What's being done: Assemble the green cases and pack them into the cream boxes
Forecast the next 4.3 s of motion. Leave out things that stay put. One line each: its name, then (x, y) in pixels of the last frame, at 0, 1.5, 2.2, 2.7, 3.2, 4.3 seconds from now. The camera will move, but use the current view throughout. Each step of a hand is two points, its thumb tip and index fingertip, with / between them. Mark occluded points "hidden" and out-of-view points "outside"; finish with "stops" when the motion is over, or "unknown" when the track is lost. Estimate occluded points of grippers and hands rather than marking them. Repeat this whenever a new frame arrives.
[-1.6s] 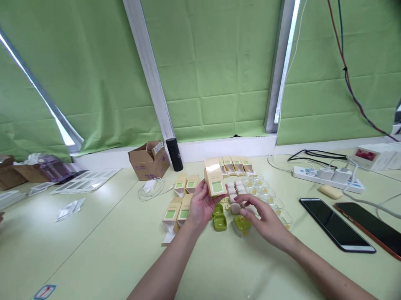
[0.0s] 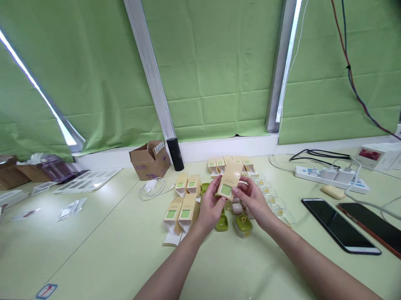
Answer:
cream box with green label: (229, 179) (230, 179) (234, 178) (232, 181) (228, 180) (201, 155)
left hand: (229, 195)/(223, 176) (221, 190)/(220, 184) (223, 191)/(218, 178) (218, 186)/(221, 186) (223, 189)/(221, 191) (197, 163)/(195, 166)
right hand: (233, 188)/(236, 180) (233, 185)/(229, 184) (237, 181)/(233, 181) (235, 184)/(233, 185) (237, 182)/(233, 184) (248, 185)/(244, 183)

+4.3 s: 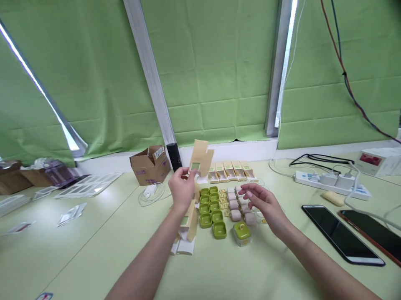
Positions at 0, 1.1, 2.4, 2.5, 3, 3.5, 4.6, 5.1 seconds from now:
cream box with green label: (200, 161) (203, 172) stops
green case lid: (242, 230) (242, 230) (234, 197) (232, 195) (233, 199) (233, 197) (233, 206) (208, 188)
clear plastic case base: (242, 240) (242, 240) (239, 202) (237, 198) (236, 202) (235, 204) (241, 207) (240, 200)
small yellow plastic clip: (242, 227) (242, 227) hidden hidden hidden hidden hidden (201, 189)
left hand: (196, 169)/(194, 172) (203, 175)/(200, 176) (234, 198)/(232, 193) (232, 193)/(230, 190) (220, 193)/(227, 194) (224, 197)/(226, 197) (224, 211)/(230, 211) (207, 189)/(203, 192)
right hand: (246, 192)/(242, 189) (242, 193)/(237, 191) (247, 190)/(241, 192) (245, 192)/(238, 194) (242, 197)/(232, 202) (241, 199)/(235, 196) (239, 214)/(235, 200) (240, 207)/(242, 193)

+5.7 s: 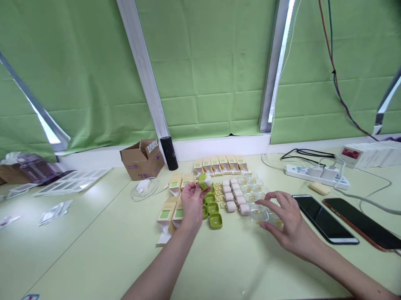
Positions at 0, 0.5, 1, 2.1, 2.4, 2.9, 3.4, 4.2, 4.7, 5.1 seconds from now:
green case lid: (203, 181) (203, 181) (204, 181) (220, 191) (226, 186) (228, 191) (224, 188) (226, 190) (225, 195) (225, 193)
small white roll: (209, 181) (209, 181) (209, 181) (223, 190) (230, 187) (225, 194) (220, 190) (223, 192) stops
left hand: (203, 183)/(198, 185) (203, 183)/(198, 187) (203, 183)/(198, 186) (220, 191)/(216, 190) (217, 191)/(212, 183) (220, 197)/(226, 188) (217, 195)/(220, 184) (222, 197)/(228, 185) (223, 198)/(229, 187) (221, 197)/(226, 186)
right hand: (263, 219)/(257, 204) (271, 224)/(262, 210) (267, 224)/(266, 223) (217, 197)/(222, 186) (225, 193)/(229, 184) (232, 197)/(226, 185) (228, 194)/(227, 182) (229, 195)/(225, 184) stops

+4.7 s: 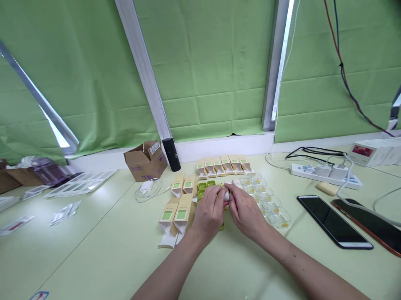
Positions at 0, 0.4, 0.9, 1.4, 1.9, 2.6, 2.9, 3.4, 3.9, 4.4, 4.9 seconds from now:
green case lid: (227, 196) (227, 195) (226, 193) (232, 183) (241, 175) (247, 178) (247, 178) (244, 180) (244, 180) (237, 188) (226, 189)
small white roll: (226, 195) (224, 194) (220, 193) (198, 177) (202, 178) (243, 215) (239, 215) (239, 216) (239, 216) (235, 216) (235, 216)
left hand: (224, 199)/(230, 188) (222, 198)/(226, 187) (220, 197)/(223, 187) (197, 179)/(197, 175) (200, 180)/(200, 174) (246, 221)/(243, 217) (240, 220)/(237, 219) (240, 221)/(237, 219) (239, 218)/(236, 217) (235, 213)/(235, 209) (218, 199)/(222, 189)
right hand: (231, 198)/(223, 187) (231, 196)/(223, 186) (227, 198)/(221, 186) (235, 187)/(235, 177) (242, 178)/(243, 170) (249, 181)/(250, 173) (248, 181)/(249, 174) (246, 183)/(247, 176) (246, 183)/(246, 176) (239, 193)/(239, 180) (227, 195)/(232, 185)

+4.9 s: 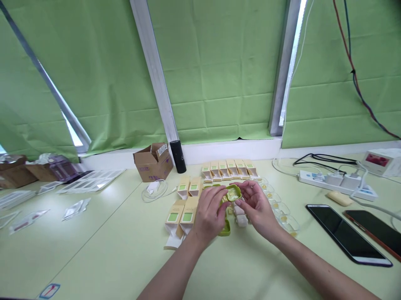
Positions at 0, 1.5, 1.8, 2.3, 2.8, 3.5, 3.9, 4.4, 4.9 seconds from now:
left hand: (226, 202)/(230, 193) (229, 199)/(228, 191) (230, 201)/(232, 196) (228, 200)/(230, 198) (227, 199)/(229, 201) (228, 201)/(231, 202) (231, 202)/(226, 187) (231, 203)/(232, 188) (232, 205)/(234, 192)
right hand: (235, 199)/(240, 189) (235, 204)/(238, 191) (235, 205)/(236, 191) (234, 204)/(235, 190) (235, 207)/(234, 191) (234, 208)/(232, 192) (237, 202)/(238, 183) (241, 204)/(238, 193) (244, 203)/(233, 197)

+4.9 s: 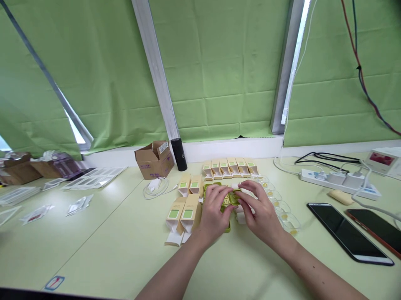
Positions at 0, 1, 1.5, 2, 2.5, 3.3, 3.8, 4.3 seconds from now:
green case lid: (234, 197) (236, 200) (236, 198) (235, 197) (233, 195) (215, 182) stops
small yellow plastic clip: hidden hidden (235, 198) (235, 198) (237, 196) (231, 206) (227, 209) (227, 209)
left hand: (232, 202)/(234, 189) (233, 205)/(238, 192) (232, 203)/(234, 190) (232, 203)/(234, 189) (231, 200)/(230, 187) (217, 188)/(211, 177) stops
right hand: (244, 201)/(233, 194) (244, 197)/(239, 202) (243, 199)/(241, 205) (243, 199)/(242, 207) (243, 200)/(242, 204) (235, 206)/(233, 210) (231, 207)/(229, 210) (231, 207)/(229, 208)

